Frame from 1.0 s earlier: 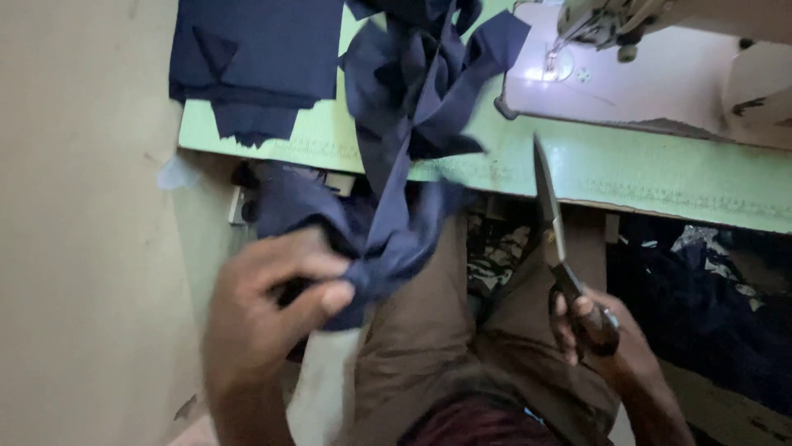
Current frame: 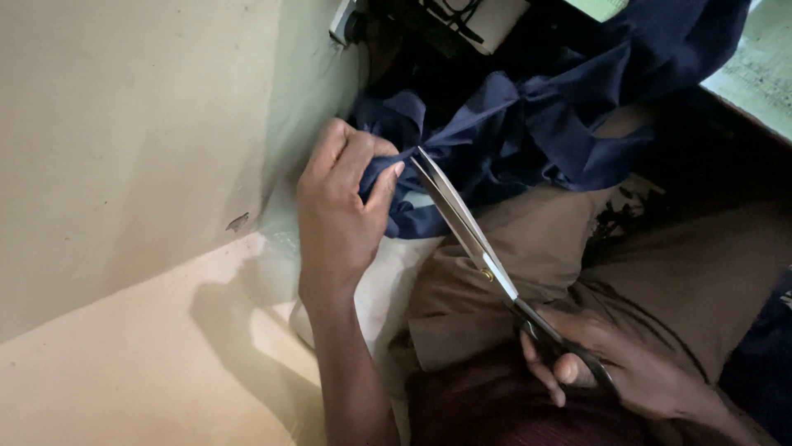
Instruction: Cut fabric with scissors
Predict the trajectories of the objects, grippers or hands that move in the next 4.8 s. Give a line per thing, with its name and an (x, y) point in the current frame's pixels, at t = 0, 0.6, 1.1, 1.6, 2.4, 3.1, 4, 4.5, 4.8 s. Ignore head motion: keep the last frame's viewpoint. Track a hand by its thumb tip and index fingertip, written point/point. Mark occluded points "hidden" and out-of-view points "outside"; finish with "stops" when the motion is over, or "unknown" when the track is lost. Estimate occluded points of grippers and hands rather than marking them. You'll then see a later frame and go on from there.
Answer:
large black-handled scissors: (497, 275) (503, 278) (521, 268) (535, 259) (527, 243) (567, 239) (553, 264) (580, 258) (574, 241)
chain of navy fabric pieces: (544, 124) (551, 116) (557, 109) (558, 112) (541, 96) (566, 111) (576, 102) (582, 94) (589, 89)
left hand: (395, 164)/(390, 161) (393, 153)/(388, 181) (383, 150)/(385, 157) (420, 152)/(417, 140) (389, 155)/(392, 155) (452, 143)/(445, 130) (467, 128)/(468, 143) (475, 117)/(477, 101) (468, 125)/(483, 101)
right hand: (563, 365)/(536, 373) (557, 377)/(541, 381) (566, 365)/(572, 373) (577, 342)/(571, 363) (576, 328)/(584, 325) (611, 338)/(598, 342) (593, 362)/(580, 358) (617, 351)/(606, 361) (619, 332)/(594, 337)

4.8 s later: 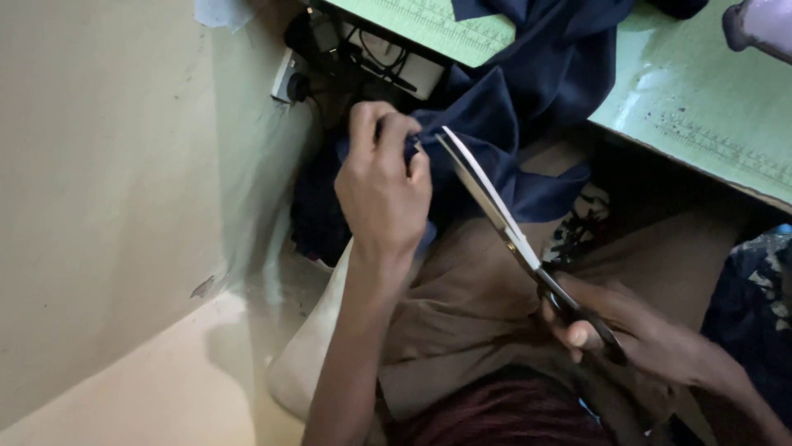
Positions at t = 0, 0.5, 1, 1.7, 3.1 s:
large black-handled scissors: (522, 249) (532, 238) (555, 236) (668, 261) (477, 274)
chain of navy fabric pieces: (507, 111) (495, 117) (497, 108) (531, 120) (483, 107)
left hand: (409, 155)/(417, 133) (379, 144)/(397, 159) (419, 132)/(412, 119) (437, 310)/(426, 308) (372, 163)/(370, 173)
right hand: (570, 330)/(556, 337) (581, 320)/(568, 300) (600, 314)/(617, 319) (703, 372)/(661, 378) (524, 361)/(530, 369)

